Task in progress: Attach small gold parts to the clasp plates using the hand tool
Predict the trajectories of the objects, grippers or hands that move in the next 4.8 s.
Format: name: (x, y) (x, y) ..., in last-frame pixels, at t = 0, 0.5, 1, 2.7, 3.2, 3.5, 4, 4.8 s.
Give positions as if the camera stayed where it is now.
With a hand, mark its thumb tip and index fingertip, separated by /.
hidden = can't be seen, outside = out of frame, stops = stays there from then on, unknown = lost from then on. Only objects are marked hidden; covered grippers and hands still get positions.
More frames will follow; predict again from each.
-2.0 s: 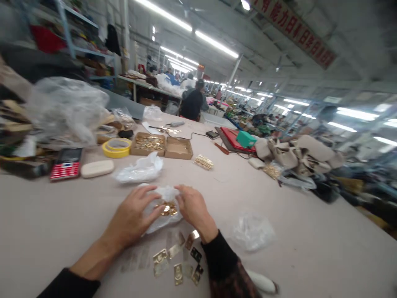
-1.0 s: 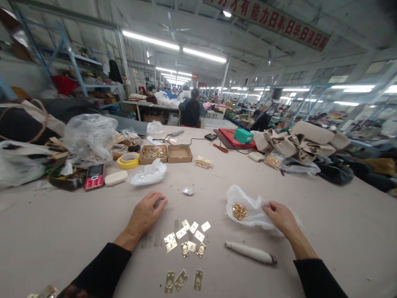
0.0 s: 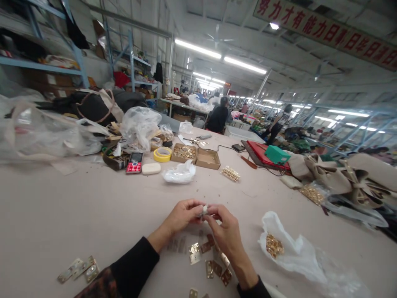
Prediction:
small clear packet of silver parts: (204, 211) (207, 212) (210, 213) (217, 228) (211, 212) (213, 210) (213, 213) (212, 208)
left hand: (207, 207)/(206, 206) (208, 218)/(207, 210) (205, 218)/(206, 211) (212, 229)/(209, 222) (206, 213)/(204, 211) (209, 218)/(214, 221) (214, 221)/(213, 210) (210, 207)/(201, 208)
right hand: (208, 215)/(206, 215) (213, 215)/(213, 214) (210, 216)/(214, 206) (231, 212)/(226, 206) (240, 209)/(234, 203) (215, 210)/(214, 214) (222, 208)/(218, 217) (227, 210)/(222, 216)

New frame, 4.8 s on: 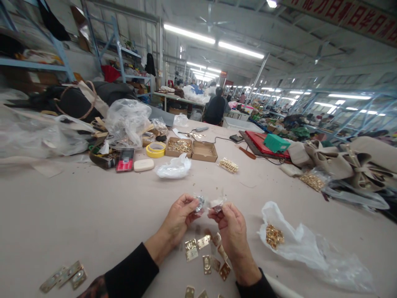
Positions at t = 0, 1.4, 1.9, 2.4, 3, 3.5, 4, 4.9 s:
small clear packet of silver parts: (206, 204) (206, 206) (207, 209) (207, 212) (207, 210) (206, 208) (211, 213) (208, 212)
right hand: (222, 204)/(218, 210) (210, 211)/(209, 205) (214, 204)/(210, 205) (217, 204)/(210, 210) (217, 203)/(210, 208) (206, 212)/(201, 208) (204, 217)/(208, 202) (206, 214)/(210, 202)

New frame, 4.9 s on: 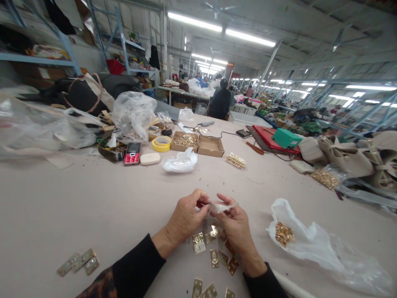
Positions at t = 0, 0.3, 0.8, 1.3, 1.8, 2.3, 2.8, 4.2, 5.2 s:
small clear packet of silver parts: (216, 207) (214, 209) (211, 205) (213, 199) (210, 203) (209, 202) (211, 201) (212, 200) (230, 194)
left hand: (207, 206)/(209, 203) (204, 208)/(208, 205) (199, 202)/(200, 200) unknown
right hand: (213, 209)/(217, 197) (213, 210)/(215, 198) (216, 211)/(216, 201) (210, 210)/(213, 195) (222, 207)/(216, 197) (223, 206)/(219, 197) (223, 205)/(220, 197) (224, 204)/(222, 198) (227, 199)/(229, 194)

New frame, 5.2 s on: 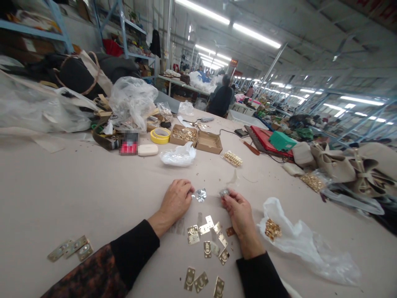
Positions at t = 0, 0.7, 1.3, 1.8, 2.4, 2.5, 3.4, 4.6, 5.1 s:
small clear packet of silver parts: (226, 190) (206, 182) (193, 173) stops
gold clasp plate: hidden hidden hidden hidden hidden hidden (200, 269) hidden (165, 249)
left hand: (187, 193)/(193, 193) (187, 191)/(194, 189) (192, 189)/(194, 189) (190, 206)/(193, 204) (191, 236)/(194, 230) (193, 235)/(194, 228) (202, 268)/(196, 265) (167, 280)/(179, 284) (166, 244)/(163, 251)
right hand: (223, 194)/(225, 190) (206, 184)/(210, 179) (251, 195)/(246, 190) (271, 233)/(267, 237) (295, 245)/(287, 243) (295, 251)/(286, 247) (210, 297)/(204, 294) (209, 253)/(203, 246) (197, 201)/(193, 201)

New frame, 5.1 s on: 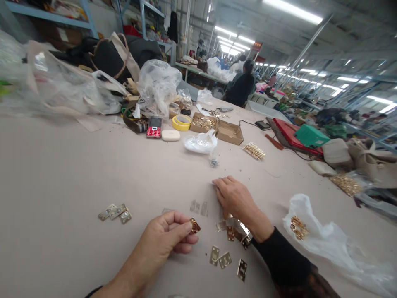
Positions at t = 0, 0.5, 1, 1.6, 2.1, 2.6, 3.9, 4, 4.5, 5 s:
white-handled hand tool: hidden hidden hidden hidden hidden hidden (269, 249) (243, 248) (222, 239) (217, 240)
gold clasp plate: (195, 225) (193, 242) (192, 246) (189, 247) hidden hidden (192, 244) (192, 244) (189, 242) (188, 242)
left hand: (197, 221)/(191, 227) (189, 253)/(198, 248) (181, 264)/(198, 253) (180, 270)/(197, 256) (185, 269)/(199, 250) (184, 271)/(199, 251) (180, 270)/(197, 252) (183, 271)/(197, 252) (185, 277)/(195, 253) (186, 284)/(197, 254)
right hand: (220, 188)/(215, 187) (223, 184)/(217, 181) (217, 184)/(212, 186) (197, 237)/(189, 238) (201, 241)/(191, 243) (198, 239)/(191, 242) (304, 233)/(289, 233) (274, 219)/(265, 231) (244, 209)/(238, 221) (242, 214)/(226, 225)

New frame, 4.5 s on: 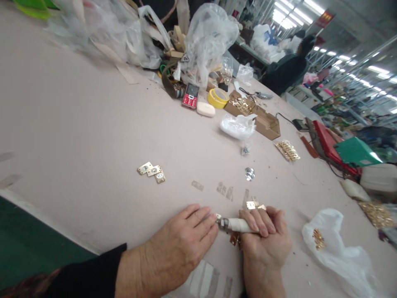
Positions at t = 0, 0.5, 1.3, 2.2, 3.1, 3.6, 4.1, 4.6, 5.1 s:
white-handled hand tool: (247, 225) (250, 228) (250, 234) (282, 257) (246, 232) (251, 251) (311, 282) (295, 276) (308, 281)
gold clasp plate: (218, 219) (216, 218) (217, 217) (220, 227) (216, 227) (216, 230) (216, 230) (219, 242) (208, 220)
left hand: (211, 246)/(220, 229) (211, 252)/(222, 231) (212, 248)/(221, 231) (213, 242)/(213, 240) (212, 259)/(221, 241) (206, 256)/(198, 265) (203, 251)/(199, 257) (212, 237)/(219, 240) (200, 219)/(208, 225)
right hand: (281, 207)/(274, 216) (290, 213)/(273, 218) (246, 210)/(233, 218) (319, 244)/(304, 259) (281, 215)/(277, 222) (259, 234)/(244, 252) (281, 240)/(262, 252) (303, 275)/(285, 274) (290, 256)/(294, 251)

